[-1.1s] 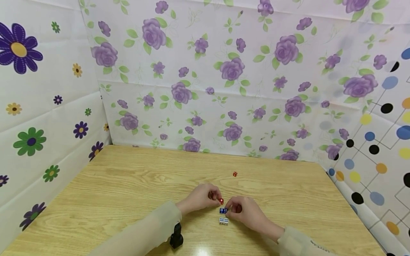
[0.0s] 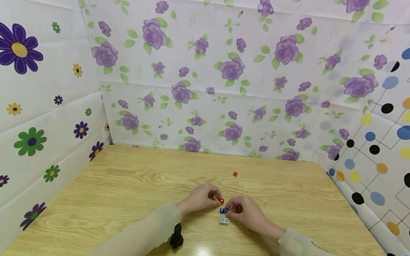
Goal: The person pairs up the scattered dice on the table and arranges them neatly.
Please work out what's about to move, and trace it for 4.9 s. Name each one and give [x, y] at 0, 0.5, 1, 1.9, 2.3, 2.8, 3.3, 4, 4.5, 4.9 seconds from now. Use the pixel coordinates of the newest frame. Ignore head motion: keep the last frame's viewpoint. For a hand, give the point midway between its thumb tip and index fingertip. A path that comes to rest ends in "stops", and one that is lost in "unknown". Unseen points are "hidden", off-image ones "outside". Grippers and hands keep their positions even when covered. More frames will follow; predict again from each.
red die with white pips: [235, 174] [235, 174] [235, 174] [235, 174] [235, 174] [235, 174] [236, 175] [235, 184] [231, 191] [227, 198]

